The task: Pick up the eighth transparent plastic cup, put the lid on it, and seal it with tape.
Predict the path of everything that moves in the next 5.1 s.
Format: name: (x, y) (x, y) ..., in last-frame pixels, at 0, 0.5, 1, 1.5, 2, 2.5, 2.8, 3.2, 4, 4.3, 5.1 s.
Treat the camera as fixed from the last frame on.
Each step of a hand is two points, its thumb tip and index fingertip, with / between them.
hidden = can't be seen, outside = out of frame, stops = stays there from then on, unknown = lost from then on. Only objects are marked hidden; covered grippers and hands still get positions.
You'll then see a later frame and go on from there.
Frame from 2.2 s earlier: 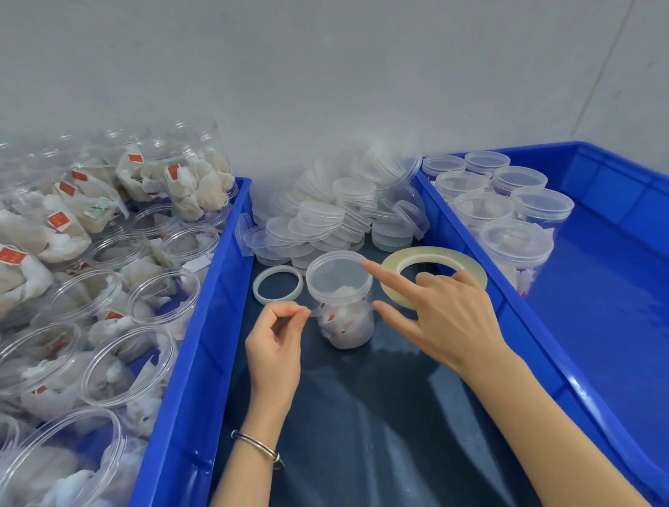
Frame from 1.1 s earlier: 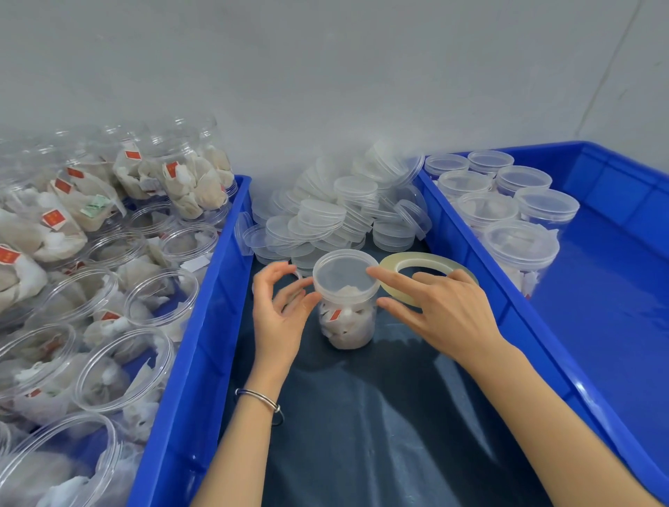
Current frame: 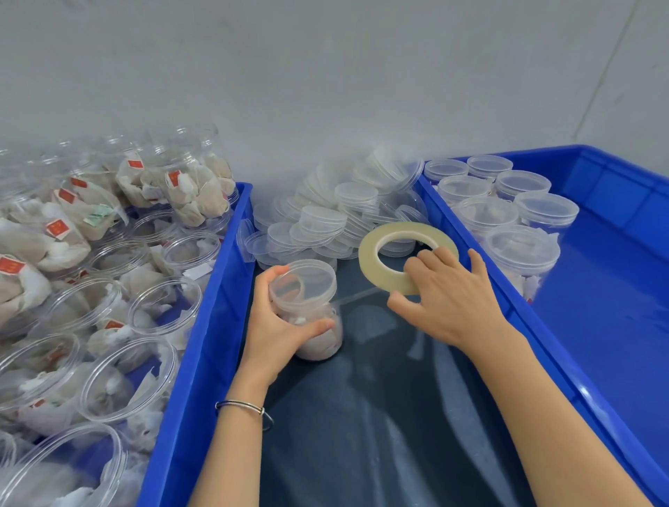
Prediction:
transparent plastic cup with lid and tea bags: (308, 309) (326, 316) (327, 312) (319, 317) (318, 332) (332, 326) (328, 318) (336, 318) (337, 317) (344, 308) (340, 327)
roll of clear yellowish tape: (408, 258) (365, 260) (389, 267) (398, 274) (393, 259) (366, 270) (375, 272) (392, 264) (386, 259) (388, 261) (403, 265)
left hand: (334, 326)/(294, 270) (342, 345)/(307, 273) (337, 340)/(295, 277) (347, 321)/(305, 279) (338, 351)/(313, 295) (345, 354)/(324, 287) (331, 336)/(314, 277) (364, 308)/(349, 256) (363, 285)/(342, 260) (365, 282)/(338, 262) (361, 280)/(340, 261)
right hand: (395, 288)/(418, 291) (358, 272)/(377, 281) (365, 288)/(374, 285) (377, 295)/(414, 297) (380, 276)/(402, 279) (357, 282)/(373, 287) (362, 282)/(381, 288) (369, 282)/(391, 282) (362, 277)/(379, 274) (364, 276)/(372, 268) (370, 283)/(392, 290)

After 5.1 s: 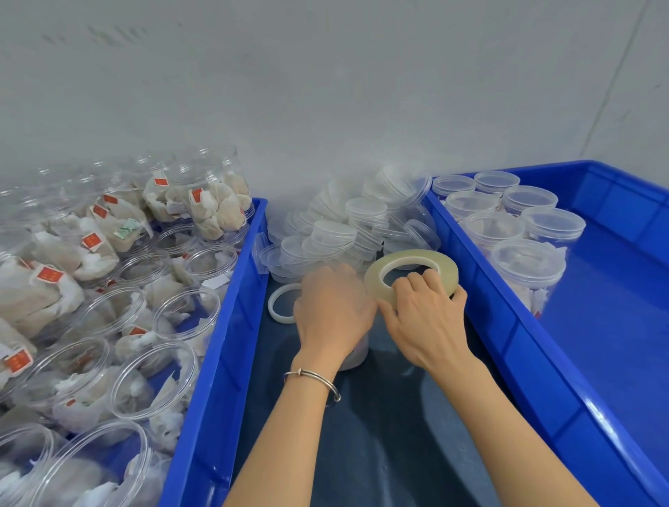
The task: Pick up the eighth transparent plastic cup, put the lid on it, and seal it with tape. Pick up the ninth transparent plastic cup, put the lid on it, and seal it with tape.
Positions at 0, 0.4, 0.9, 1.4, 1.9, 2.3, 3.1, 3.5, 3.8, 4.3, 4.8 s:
transparent plastic cup with lid and tea bags: (350, 335) (323, 304) (346, 269) (627, 198) (591, 265) (572, 274) stops
roll of clear yellowish tape: (411, 277) (430, 310) (383, 322) stops
transparent plastic cup with tea bags: (188, 328) (188, 328) (188, 328) (188, 328) (188, 328) (188, 328) (191, 323) (220, 253) (325, 329) (336, 345) (335, 341)
left hand: (370, 292)/(350, 273) (340, 271)/(322, 256) (359, 255)/(340, 233) unknown
right hand: (380, 294)/(401, 302) (399, 322)/(411, 332) (334, 306)/(354, 229) (611, 206)/outside (636, 246)/(627, 274) (449, 203)/(459, 164) (207, 311)/(210, 288) (199, 280)/(263, 193) (310, 352)/(329, 284) (393, 262)/(411, 225) (405, 257)/(419, 241)

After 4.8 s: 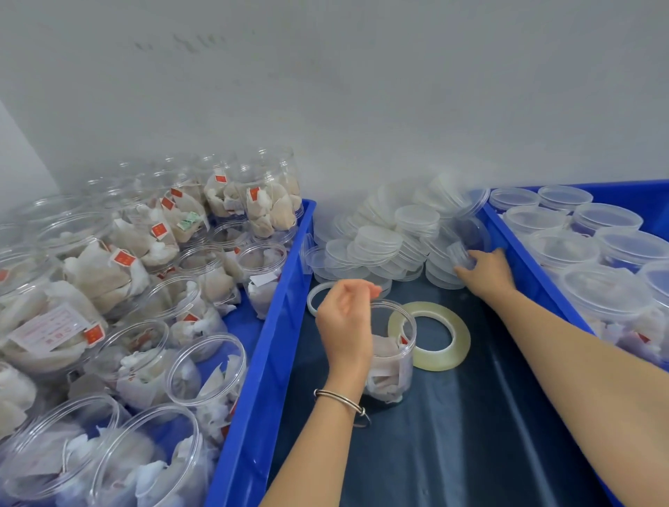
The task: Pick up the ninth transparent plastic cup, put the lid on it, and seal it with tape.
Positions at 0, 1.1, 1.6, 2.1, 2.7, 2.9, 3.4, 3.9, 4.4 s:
roll of clear yellowish tape: (431, 336) (431, 336) (431, 336) (431, 336) (431, 336) (431, 336) (451, 327) (466, 288) (463, 290)
transparent plastic cup with tea bags: (385, 352) (402, 343) (401, 343) (404, 341) (407, 353) (404, 347) (402, 337) stops
round translucent plastic lid: (461, 256) (389, 305) (392, 310) (401, 312) (398, 319) (396, 321) (405, 314) stops
left hand: (367, 286)/(380, 290) (409, 335)/(398, 297) (404, 327)/(398, 302) (429, 348)/(391, 304) (421, 352)/(404, 313) (441, 368)/(417, 317) (432, 351)/(383, 294) (450, 266)/(435, 235) (439, 278)/(436, 249)
right hand: (454, 271)/(470, 254) (364, 318)/(362, 280) (373, 327)/(380, 307) (365, 326)/(386, 274) (358, 337)/(349, 308) (368, 329)/(363, 322) (446, 358)/(452, 336) (476, 296)/(473, 309) (460, 315)/(463, 305)

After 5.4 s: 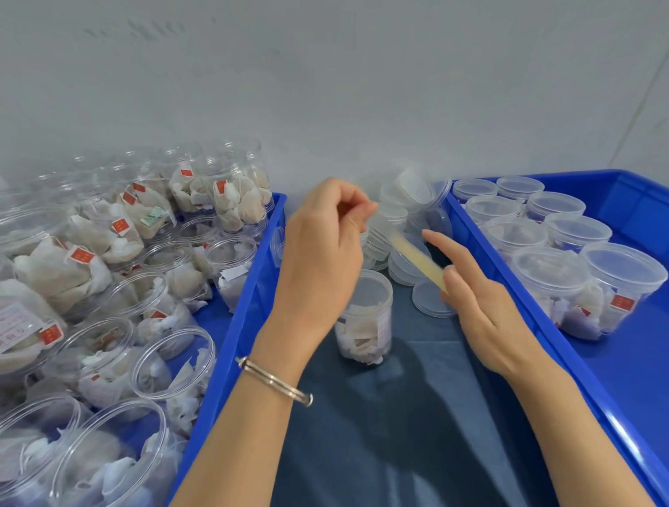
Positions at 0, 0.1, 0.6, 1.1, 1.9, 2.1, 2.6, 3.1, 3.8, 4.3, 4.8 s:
roll of clear yellowish tape: (422, 263) (450, 253) (454, 312) (453, 300) (441, 290) (450, 286) (459, 279) (425, 269) (407, 280) (418, 287) (414, 269)
transparent plastic cup with tea bags: (363, 318) (363, 318) (363, 318) (363, 318) (367, 312) (370, 309) (351, 312) (351, 320) (349, 316) (339, 315) (354, 327)
round translucent plastic lid: (364, 290) (364, 290) (364, 290) (364, 290) (363, 285) (365, 285) (347, 287) (346, 296) (346, 292) (334, 289) (353, 301)
left hand: (364, 202)/(368, 213) (337, 209)/(345, 219) (322, 326)/(330, 317) (327, 315)/(334, 317) (339, 308)/(341, 288) (403, 345)/(362, 291) (381, 336)/(341, 292) (371, 351)/(339, 300) (363, 340)/(322, 277) (370, 312)/(316, 266) (367, 341)/(351, 287)
right hand: (445, 273)/(425, 231) (444, 273)/(423, 226) (422, 328)/(412, 284) (421, 312)/(414, 272) (408, 301)/(406, 274) (413, 300)/(436, 291) (434, 307)/(465, 320) (399, 285)/(431, 291) (396, 295)/(411, 303) (403, 309)/(435, 319) (397, 284)/(416, 291)

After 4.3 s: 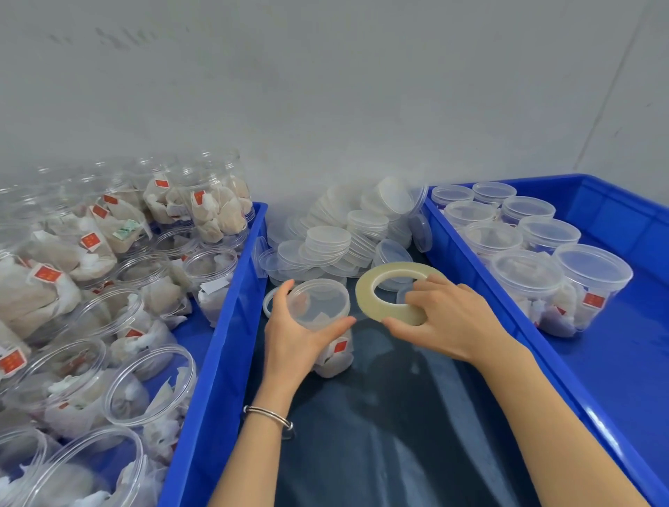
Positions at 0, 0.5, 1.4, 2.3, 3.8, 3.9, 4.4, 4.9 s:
roll of clear yellowish tape: (401, 294) (396, 276) (386, 282) (382, 276) (412, 315) (406, 322) stops
transparent plastic cup with tea bags: (324, 326) (339, 337) (332, 333) (339, 334) (328, 313) (331, 317) (402, 248) (608, 331)
round translucent plastic lid: (318, 302) (336, 313) (329, 309) (336, 300) (323, 273) (331, 281) (394, 237) (615, 304)
left hand: (355, 321)/(299, 276) (353, 351)/(335, 296) (367, 339)/(320, 299) (376, 327)/(351, 284) (337, 269)/(327, 270) (354, 281)/(344, 275) (418, 237)/(401, 220) unknown
right hand: (387, 316)/(419, 325) (380, 292)/(400, 297) (374, 298)/(390, 307) (370, 297)/(392, 299) (385, 336)/(405, 349) (381, 333)/(399, 344) (380, 285)/(413, 208) (567, 360)/(590, 336)

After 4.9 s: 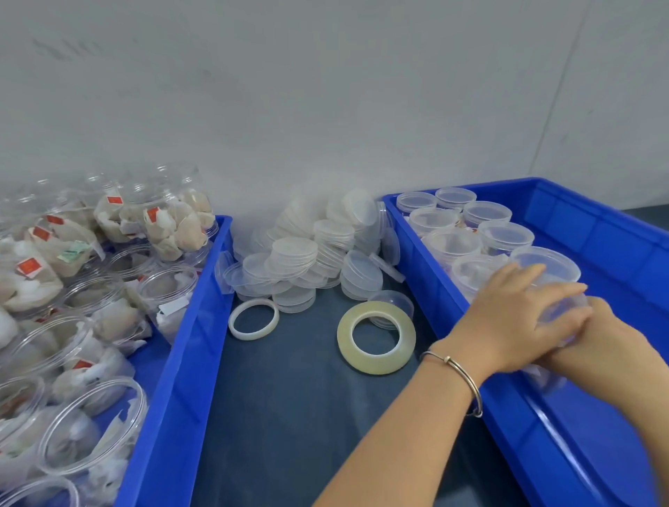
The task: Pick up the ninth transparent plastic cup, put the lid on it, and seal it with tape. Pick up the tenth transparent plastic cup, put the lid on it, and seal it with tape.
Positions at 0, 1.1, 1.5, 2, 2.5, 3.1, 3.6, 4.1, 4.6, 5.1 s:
roll of clear yellowish tape: (376, 337) (376, 337) (376, 337) (376, 337) (376, 337) (376, 337) (376, 337) (376, 337) (376, 337) (374, 317)
transparent plastic cup with tea bags: (554, 335) (495, 344) stops
round translucent plastic lid: (559, 308) (496, 330) stops
transparent plastic cup with tea bags: (170, 302) (170, 302) (174, 294) (170, 218) (309, 323) (306, 336) (307, 341) (313, 346) (310, 342) (307, 347)
round translucent plastic lid: hidden hidden hidden hidden (369, 276) (339, 261) (289, 310) (294, 315) (306, 320) (296, 322)
right hand: (522, 363)/(544, 338) (240, 275)/(235, 241) (183, 314)/(181, 286) (197, 289)/(238, 212) (370, 296)/(384, 260) (359, 252)/(355, 237) (269, 325)/(267, 306) (265, 335)/(275, 298) (324, 293)/(322, 269) (369, 330)/(375, 334)

